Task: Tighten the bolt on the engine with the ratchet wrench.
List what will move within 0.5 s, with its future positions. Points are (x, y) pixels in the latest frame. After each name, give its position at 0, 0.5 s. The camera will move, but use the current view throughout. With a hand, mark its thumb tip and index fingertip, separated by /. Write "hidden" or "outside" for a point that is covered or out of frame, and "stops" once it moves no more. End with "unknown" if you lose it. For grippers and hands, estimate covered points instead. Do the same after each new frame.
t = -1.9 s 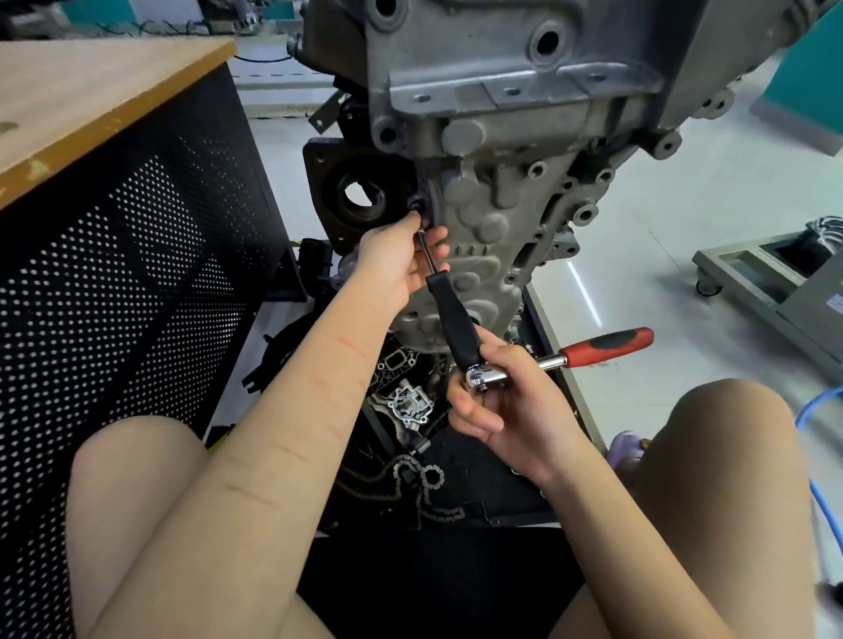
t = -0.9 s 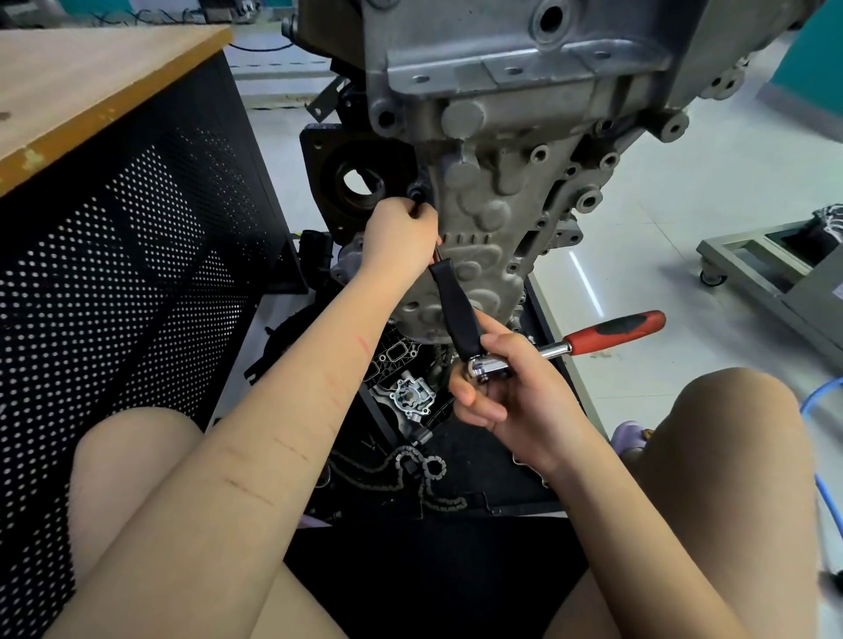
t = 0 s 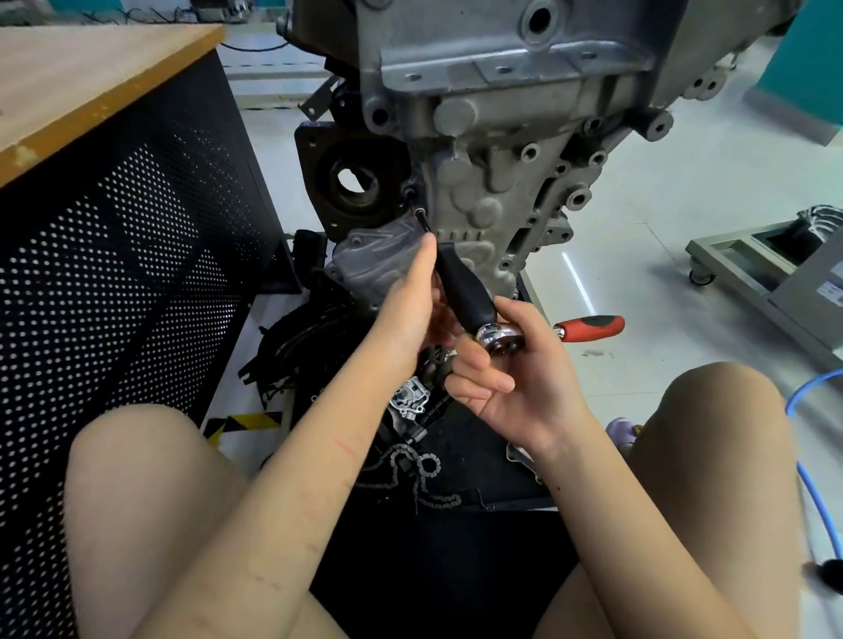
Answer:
red-handled ratchet wrench with black extension: (499, 337) (493, 294)
left hand: (436, 233)/(474, 278) (462, 265)/(488, 270)
right hand: (489, 295)/(467, 311) (451, 259)/(441, 278)

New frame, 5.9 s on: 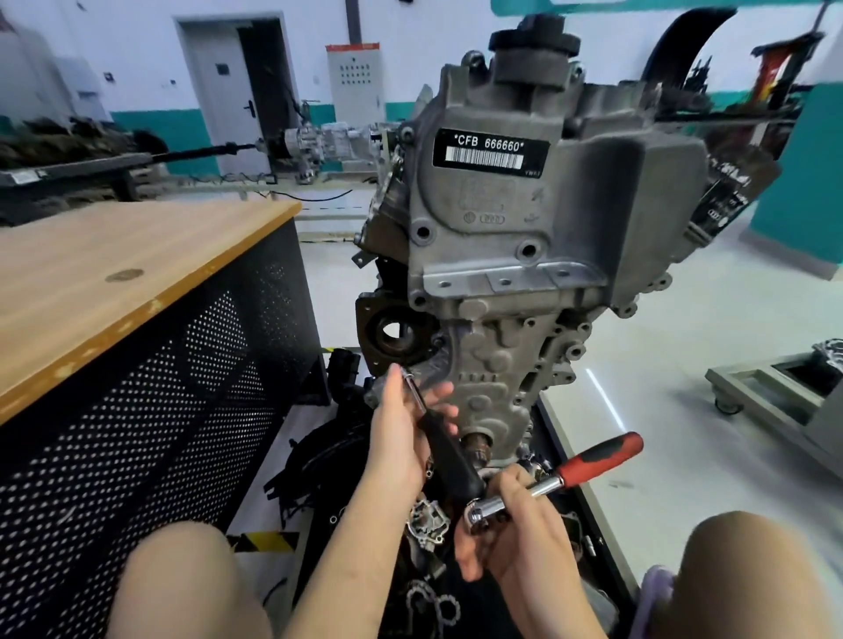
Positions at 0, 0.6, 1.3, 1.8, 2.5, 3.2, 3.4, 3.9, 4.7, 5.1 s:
red-handled ratchet wrench with black extension: (485, 510) (476, 527) (460, 541) (470, 541) (484, 530) (519, 487) (526, 423) (452, 348) (437, 302) (435, 297)
small metal bolt: hidden hidden hidden hidden (360, 333) (392, 281) (393, 219) (394, 148) (406, 137) (407, 138)
left hand: (400, 369)/(434, 380) (373, 357)/(393, 363) (358, 369)/(377, 375) (367, 364)/(387, 374) (374, 335)/(392, 349) (408, 292)/(424, 297) (413, 236)/(426, 237) (398, 165)/(396, 161) (409, 148)/(408, 140) (407, 150)/(406, 139)
right hand: (494, 482)/(486, 512) (475, 499)/(472, 518) (461, 506)/(440, 506) (476, 500)/(452, 500) (477, 479)/(445, 499) (504, 464)/(490, 436) (500, 432)/(495, 387) (398, 340)/(427, 320) (385, 276)/(416, 285) (388, 268)/(416, 278)

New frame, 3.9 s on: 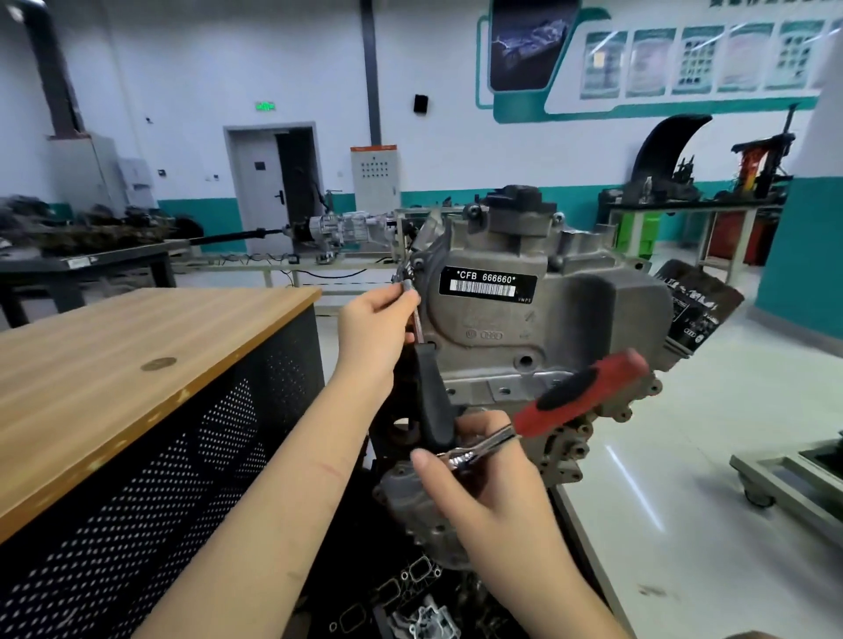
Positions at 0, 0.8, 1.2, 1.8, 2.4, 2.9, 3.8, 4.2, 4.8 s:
red-handled ratchet wrench with black extension: (456, 460) (442, 414) (441, 410) (445, 393) (460, 353) (448, 340) (477, 300) (449, 305) (441, 302)
left hand: (410, 292)/(409, 284) (420, 277)/(419, 267) (418, 278)/(418, 266) (417, 277)/(417, 277) (418, 271)/(429, 277) (414, 316)/(472, 327) (430, 280)/(494, 297) (429, 281)/(482, 301) (425, 278)/(485, 302)
right hand: (407, 459)/(433, 441) (397, 402)/(423, 408) (400, 395)/(423, 402) (406, 366)/(417, 389) (452, 308)/(437, 345) (404, 332)/(439, 332) (430, 281)/(457, 300) (398, 301)/(466, 280) (392, 294)/(443, 291)

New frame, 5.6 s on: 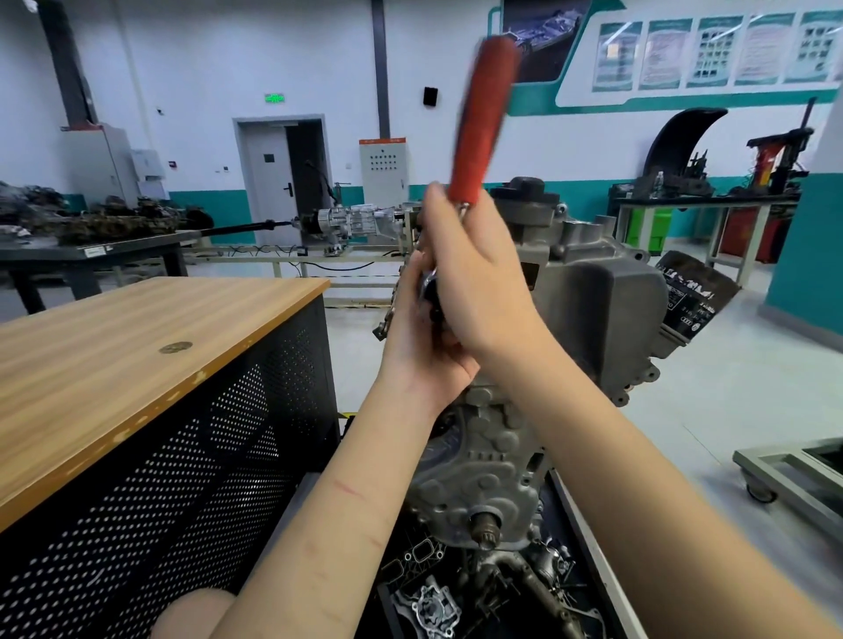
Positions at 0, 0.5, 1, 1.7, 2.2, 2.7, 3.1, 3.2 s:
red-handled ratchet wrench with black extension: (437, 279) (406, 273) (432, 285) (420, 287) (430, 311) (439, 288) (435, 284) (428, 276)
left hand: (427, 259)/(464, 259) (398, 250)/(433, 282) (425, 261)/(443, 304) (424, 254)/(446, 281) (422, 266)/(455, 303) (438, 243)/(456, 305) (430, 243)/(456, 306) (427, 228)/(448, 283)
right hand: (422, 184)/(432, 223) (418, 181)/(430, 230) (361, 199)/(403, 228) (419, 199)/(429, 259) (375, 221)/(405, 285) (444, 196)/(443, 271) (450, 198)/(435, 262) (469, 201)/(431, 252)

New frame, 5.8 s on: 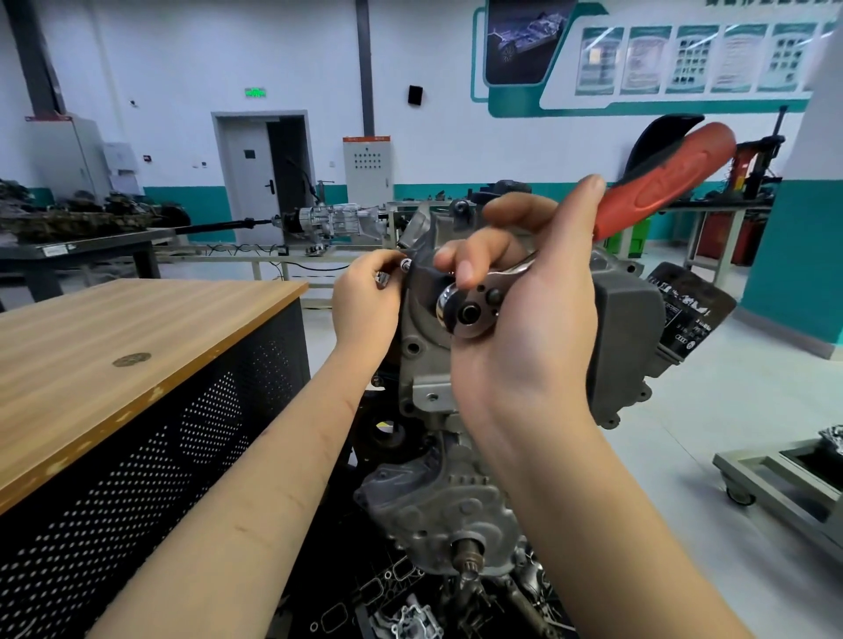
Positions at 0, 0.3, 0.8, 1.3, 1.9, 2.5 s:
red-handled ratchet wrench with black extension: (477, 304) (517, 300) (518, 309) (442, 286) (448, 320) (466, 346)
left hand: (398, 266)/(400, 269) (399, 268)/(404, 264) (408, 306)/(371, 252) (388, 353)/(369, 397) (376, 388)/(340, 422) (370, 392)/(333, 422)
right hand: (562, 186)/(492, 225) (643, 160)/(541, 204) (612, 199)/(537, 230) (483, 284)/(422, 299) (476, 297)/(460, 327) (462, 324)/(462, 373)

